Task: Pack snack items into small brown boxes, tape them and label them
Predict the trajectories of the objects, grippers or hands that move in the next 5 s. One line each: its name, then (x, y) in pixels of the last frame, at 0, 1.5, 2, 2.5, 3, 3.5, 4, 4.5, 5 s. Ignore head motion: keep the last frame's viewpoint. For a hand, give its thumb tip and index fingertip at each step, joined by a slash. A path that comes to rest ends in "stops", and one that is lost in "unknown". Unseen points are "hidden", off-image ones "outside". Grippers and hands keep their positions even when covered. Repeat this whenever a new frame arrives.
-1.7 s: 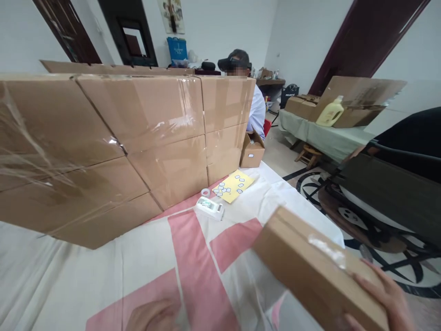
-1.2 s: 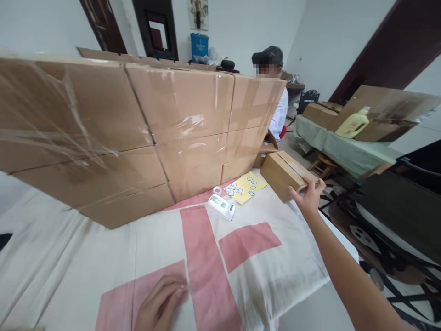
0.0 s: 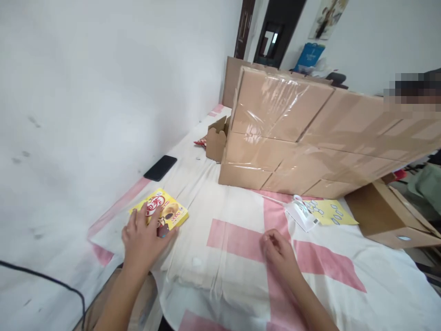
yellow snack box: (160, 211) hidden (254, 283) (326, 187) (306, 244) (315, 248) (359, 265) (359, 265) hidden
small brown cardboard box: (217, 140) (223, 229) (312, 244) (294, 236) (300, 247) (289, 248) (283, 269) (295, 253) (296, 261)
left hand: (175, 225)/(165, 209) (208, 240)/(211, 233) (235, 263)/(230, 243) (270, 190)/(261, 157) (256, 260)/(264, 234) (256, 253)/(271, 235) unknown
right hand: (265, 236)/(264, 242) (300, 231)/(276, 193) (427, 213)/(428, 203) (340, 204)/(344, 196) (365, 205)/(341, 199) (349, 202)/(331, 203) (338, 252)/(342, 249) (369, 262)/(363, 260) (365, 257)/(353, 259)

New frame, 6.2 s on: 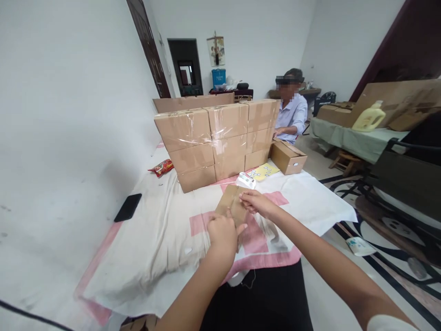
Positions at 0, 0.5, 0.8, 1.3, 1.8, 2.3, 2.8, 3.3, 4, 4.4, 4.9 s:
left hand: (242, 221)/(226, 209) (241, 219)/(243, 208) (241, 220)/(243, 209) unknown
right hand: (238, 195)/(244, 200) (237, 192)/(240, 191) (236, 192)/(238, 190) (239, 192)/(241, 192) (246, 191)/(238, 191) (244, 193)/(231, 184) (242, 191)/(231, 181) (235, 194)/(227, 184) unknown

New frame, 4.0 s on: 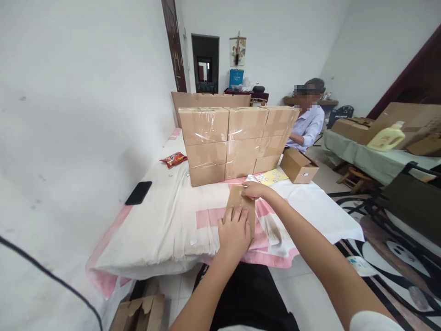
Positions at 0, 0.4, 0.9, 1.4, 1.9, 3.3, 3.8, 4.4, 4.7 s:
small brown cardboard box: (240, 211) (240, 210) (242, 213) (242, 213) (242, 217) (222, 200) stops
small blue-edged label sticker: hidden hidden hidden hidden hidden hidden hidden (264, 176) (257, 185)
left hand: (246, 222)/(247, 210) (246, 221)/(247, 209) (247, 220)/(248, 208) (245, 221)/(248, 209) (230, 215)/(240, 206) unknown

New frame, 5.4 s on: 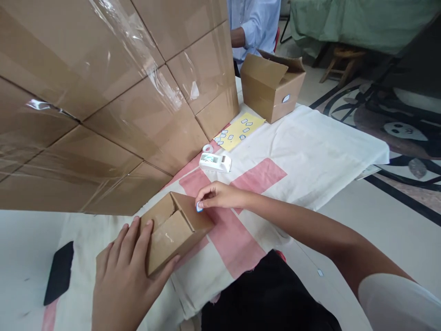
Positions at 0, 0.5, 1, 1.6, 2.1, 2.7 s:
small brown cardboard box: (169, 232) (170, 230) (172, 228) (173, 228) (174, 227) (176, 224)
left hand: (176, 254)/(151, 219) (176, 253)/(154, 219) (177, 253)/(156, 218) (177, 253)/(157, 217) (178, 254)/(159, 217) (181, 248)/(160, 212)
right hand: (196, 209)/(196, 208) (191, 214)/(193, 209) (192, 214)/(194, 207) (191, 209)/(189, 199) (194, 213)/(187, 201) (188, 199)/(189, 201)

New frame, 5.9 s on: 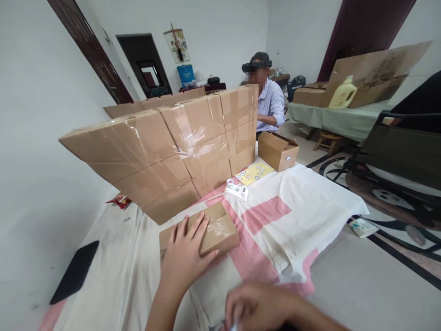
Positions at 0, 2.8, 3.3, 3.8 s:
small brown cardboard box: (203, 234) (280, 148) stops
left hand: (212, 246)/(208, 218) (169, 326)/(165, 296) (112, 248)/(115, 246) (128, 216)/(117, 211)
right hand: (238, 301)/(229, 290) (270, 161)/(300, 153) (152, 229)/(140, 211) (99, 200)/(102, 189)

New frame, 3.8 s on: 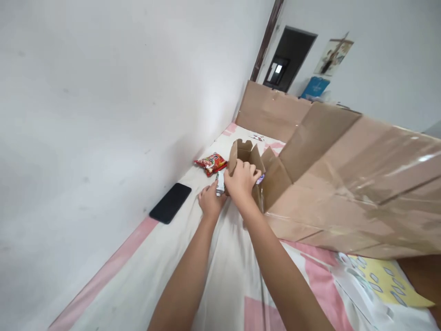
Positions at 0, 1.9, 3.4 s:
small brown cardboard box: (248, 170) hidden outside
small drink carton with white cap: (220, 183) outside outside

